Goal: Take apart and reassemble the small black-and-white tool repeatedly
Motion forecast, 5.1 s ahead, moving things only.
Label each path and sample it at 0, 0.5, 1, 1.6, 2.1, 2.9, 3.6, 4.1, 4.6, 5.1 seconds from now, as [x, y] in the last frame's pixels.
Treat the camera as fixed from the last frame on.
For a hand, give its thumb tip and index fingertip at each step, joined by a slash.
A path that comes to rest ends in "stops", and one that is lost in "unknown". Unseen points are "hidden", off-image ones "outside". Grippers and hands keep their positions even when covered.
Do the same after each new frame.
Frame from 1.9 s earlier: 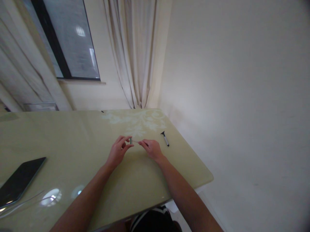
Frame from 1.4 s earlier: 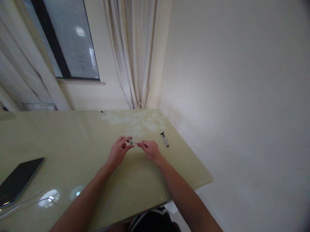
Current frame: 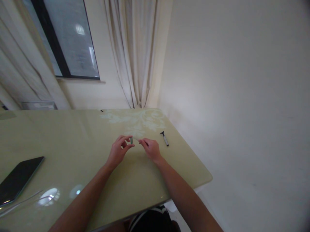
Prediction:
white toothbrush with dark bristles: [140, 141] [139, 143] [140, 141] [139, 141] [139, 144] [174, 131] [171, 136] stops
green-and-black razor cartridge: [131, 140] [131, 140] [130, 140] [130, 139] [131, 142] [153, 145] [156, 141] [156, 140] [155, 140] [151, 140]
left hand: [133, 143]/[133, 137] [133, 142]/[132, 136] [132, 142]/[132, 136] [132, 142]/[131, 136] [133, 143]/[133, 137] [154, 149]/[153, 144] [157, 142]/[156, 140] [155, 144]/[154, 139] [153, 144]/[154, 141] [153, 143]/[152, 140]
right hand: [139, 140]/[139, 145] [137, 141]/[139, 146] [139, 139]/[139, 145] [139, 139]/[138, 147] [139, 140]/[138, 147] [172, 133]/[171, 138] [172, 139]/[170, 139] [172, 134]/[171, 135] [157, 139]/[158, 142] [164, 137]/[166, 138]

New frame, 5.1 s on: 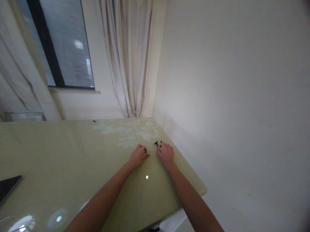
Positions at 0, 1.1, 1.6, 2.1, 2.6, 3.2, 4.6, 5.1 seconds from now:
black-and-silver razor handle: [157, 146] [119, 157] [119, 157] [119, 157] [119, 157] [118, 152] [128, 161] [128, 162]
white toothbrush with dark bristles: [163, 144] [163, 144] [157, 149] [128, 152] [129, 157] [129, 154] stops
green-and-black razor cartridge: [145, 151] [102, 157] [104, 157] stops
green-and-black razor cartridge: [155, 142] [117, 148] [117, 148] [117, 148] [117, 148] [117, 142] [123, 160] [122, 162]
left hand: [147, 154]/[146, 151] [107, 158]/[106, 155] [108, 158]/[106, 155] [106, 160]/[107, 156] [113, 157]/[111, 157] [119, 158]/[114, 166] [125, 164]/[126, 156] [124, 167]/[124, 157]
right hand: [158, 148]/[160, 148] [128, 150]/[132, 149] [160, 151]/[158, 147] [129, 156]/[128, 152] [129, 155]/[128, 152] [134, 147]/[131, 153] [128, 158]/[133, 168] [127, 159]/[132, 170]

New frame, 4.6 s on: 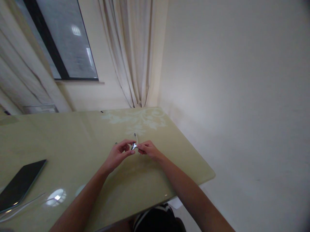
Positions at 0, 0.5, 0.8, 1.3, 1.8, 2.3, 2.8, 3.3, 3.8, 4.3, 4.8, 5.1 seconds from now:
black-and-silver razor handle: [138, 148] [137, 149] [140, 146] [167, 131] [168, 133] [149, 138] [147, 143] [146, 147] [149, 142] [144, 148] [144, 143] [143, 143]
green-and-black razor cartridge: [116, 143] [116, 143] [116, 143] [116, 143] [116, 143] [116, 143] [137, 141] [139, 144] [141, 141] [137, 147] [133, 140] [134, 140]
green-and-black razor cartridge: [133, 147] [132, 148] [130, 146] [157, 138] [159, 137] [162, 135] stops
left hand: [135, 151]/[135, 143] [134, 154]/[133, 145] [131, 151]/[131, 142] [157, 142]/[156, 137] [160, 140]/[158, 134] [116, 145]/[110, 139] [138, 144]/[137, 137] [141, 147]/[140, 139] [138, 141]/[139, 146] [139, 146]/[141, 150] [135, 144]/[136, 136] [136, 145]/[137, 136]
right hand: [137, 145]/[142, 154] [136, 146]/[141, 156] [139, 141]/[140, 153] [170, 123]/[162, 129] [171, 124]/[165, 130] [148, 132]/[145, 137] [141, 140]/[140, 143] [141, 144]/[138, 145] [141, 144]/[143, 144] [142, 150]/[139, 148] [142, 143]/[140, 145] [141, 144]/[139, 145]

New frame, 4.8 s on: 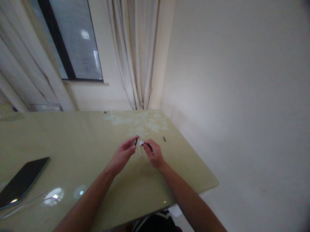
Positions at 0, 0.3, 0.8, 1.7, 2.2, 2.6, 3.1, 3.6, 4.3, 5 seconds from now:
black-and-silver razor handle: [146, 146] [145, 146] [145, 146] [145, 147] [145, 147] [145, 146] [157, 134] [172, 136] [173, 140] [173, 140]
white toothbrush with dark bristles: [139, 148] [139, 148] [139, 148] [139, 148] [139, 148] [139, 148] [139, 148] [139, 147] [153, 142] [153, 141]
green-and-black razor cartridge: [136, 142] [136, 142] [136, 143] [136, 144] [136, 143] [137, 143] [151, 130] [167, 133] stops
left hand: [137, 146]/[138, 137] [138, 147]/[139, 138] [139, 147]/[138, 138] [139, 148]/[139, 140] [139, 148]/[139, 138] [139, 147]/[139, 139] [140, 149]/[139, 139] [141, 156]/[144, 157] [145, 157]/[152, 154] [163, 141]/[161, 138]
right hand: [144, 145]/[142, 147] [143, 146]/[140, 147] [143, 146]/[139, 145] [141, 148]/[137, 146] [141, 148]/[138, 146] [141, 146]/[138, 145] [155, 134]/[156, 132] [171, 136]/[171, 137] [160, 133]/[158, 139] unknown

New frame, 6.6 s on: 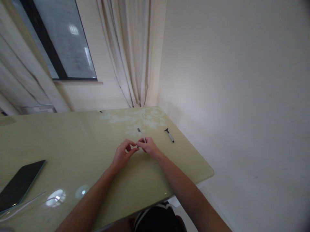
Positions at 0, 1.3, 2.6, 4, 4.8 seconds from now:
white toothbrush with dark bristles: [144, 138] [141, 142] [140, 145] [142, 142] [140, 145]
green-and-black razor cartridge: [137, 146] [131, 142] stops
left hand: [138, 147]/[135, 145] [133, 144]/[131, 139] stops
right hand: [135, 143]/[138, 145] [138, 142]/[144, 149] stops

